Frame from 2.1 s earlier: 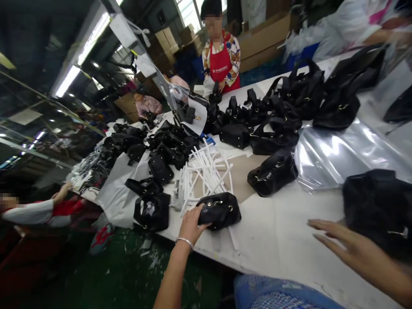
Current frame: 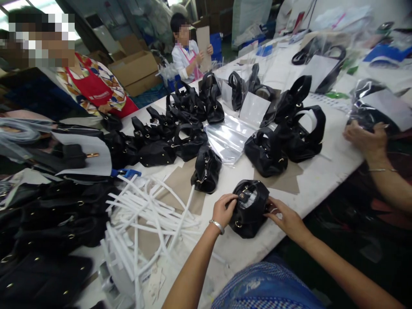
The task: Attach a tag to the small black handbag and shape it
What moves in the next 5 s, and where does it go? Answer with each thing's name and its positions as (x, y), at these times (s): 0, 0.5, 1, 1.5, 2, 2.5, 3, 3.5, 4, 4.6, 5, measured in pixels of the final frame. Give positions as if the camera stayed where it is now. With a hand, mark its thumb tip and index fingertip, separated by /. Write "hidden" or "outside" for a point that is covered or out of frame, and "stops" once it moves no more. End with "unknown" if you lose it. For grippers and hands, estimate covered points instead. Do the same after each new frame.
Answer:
small black handbag: (249, 208) (239, 213) (240, 211) (240, 211) (240, 211) (240, 211) (240, 211) (240, 211) (240, 211) (239, 212) (236, 212)
white paper tag with string: hidden hidden hidden hidden hidden hidden (170, 271) (209, 247) (222, 250) (233, 233) (230, 232)
left hand: (235, 201)/(239, 198) (211, 213)/(212, 206) (159, 261)/(160, 256) (156, 283)/(153, 275) (163, 289)/(158, 278) (151, 283)/(151, 279) (161, 262)/(168, 256) (197, 285)/(202, 287) (213, 249)/(214, 250) (222, 229)/(219, 221) (220, 228)/(219, 221)
right hand: (265, 212)/(263, 200) (257, 226)/(252, 220) (240, 268)/(236, 267) (234, 269)/(231, 267) (217, 271)/(215, 273) (201, 278)/(200, 280) (172, 277)/(173, 257) (212, 254)/(214, 249) (223, 255)/(221, 253) (231, 239)/(229, 231) (227, 234)/(226, 227)

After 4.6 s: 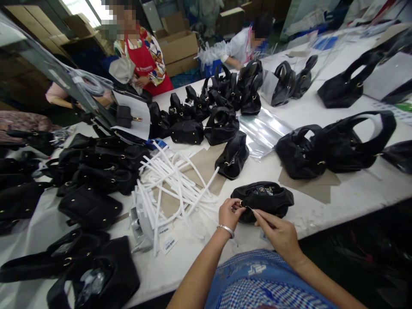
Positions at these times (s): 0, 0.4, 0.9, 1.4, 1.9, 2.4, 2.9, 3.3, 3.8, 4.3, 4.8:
white paper tag with string: (257, 215) (254, 213) (252, 218) (252, 228) (256, 228) (253, 222) (252, 222) (251, 221) (250, 220) (252, 219) (254, 220)
left hand: (243, 210)/(242, 203) (242, 209)/(242, 203) (242, 215)/(241, 216) (249, 224)/(244, 224) (250, 223)/(244, 224) (252, 219)/(246, 214) (252, 217)/(246, 213) (251, 216)/(245, 213) (250, 217)/(245, 215) (248, 225)/(253, 216) (251, 223)/(251, 209)
right hand: (257, 217)/(255, 211) (253, 213)/(251, 208) (253, 217)/(249, 212) (255, 228)/(250, 216) (259, 227)/(259, 230) (257, 222)/(255, 220) (254, 223)/(254, 220) (254, 222)/(254, 221) (253, 222)/(254, 221) (253, 221)/(253, 219) (254, 220)/(257, 218)

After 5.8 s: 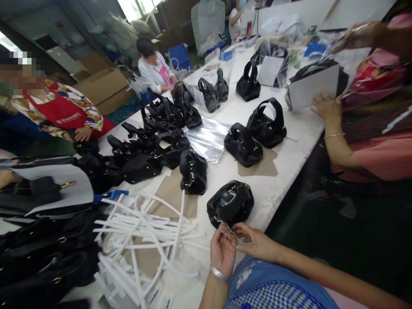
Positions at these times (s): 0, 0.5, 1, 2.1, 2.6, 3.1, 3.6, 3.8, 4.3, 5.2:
white paper tag with string: (234, 235) (244, 215) (235, 208) (243, 207) (237, 207) (235, 204) (235, 206) (234, 209) (233, 214) (223, 205)
left hand: (223, 227)/(221, 225) (224, 224)/(210, 213) (222, 204)/(224, 209) (230, 210)/(231, 211) (225, 219)/(230, 213) (229, 208)/(225, 205) (223, 206)/(220, 200) (225, 208)/(223, 201) (219, 208)/(218, 198) (217, 202)/(213, 193)
right hand: (238, 247)/(232, 232) (251, 213)/(244, 215) (246, 203)/(239, 206) (248, 211)/(241, 198) (242, 204)/(239, 198) (236, 201)/(234, 195) (247, 220)/(237, 208) (243, 212)/(235, 210) (238, 213)/(227, 211) (240, 214)/(230, 214)

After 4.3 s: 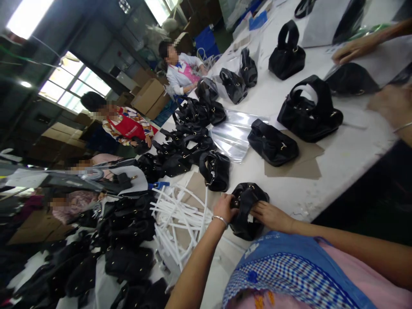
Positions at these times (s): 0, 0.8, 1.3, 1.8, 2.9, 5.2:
white paper tag with string: (250, 217) (241, 207) (248, 209) (246, 215) hidden hidden
left hand: (236, 209)/(236, 199) (235, 203)/(233, 194) (239, 202)/(240, 200) (248, 215)/(239, 196) (246, 215)/(240, 204) (248, 212)/(243, 207)
right hand: (256, 217)/(245, 213) (262, 218)/(250, 216) (264, 216)/(254, 215) (257, 218)/(249, 212) (243, 213)/(238, 210) (257, 215)/(254, 215)

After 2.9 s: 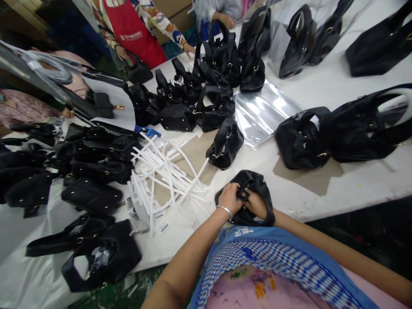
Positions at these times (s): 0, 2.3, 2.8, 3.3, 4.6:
left hand: (242, 201)/(240, 190) (246, 200)/(243, 193) (245, 203)/(244, 194) (243, 204)/(244, 195) (243, 179)/(239, 172)
right hand: (239, 198)/(234, 193) (253, 205)/(247, 203) unknown

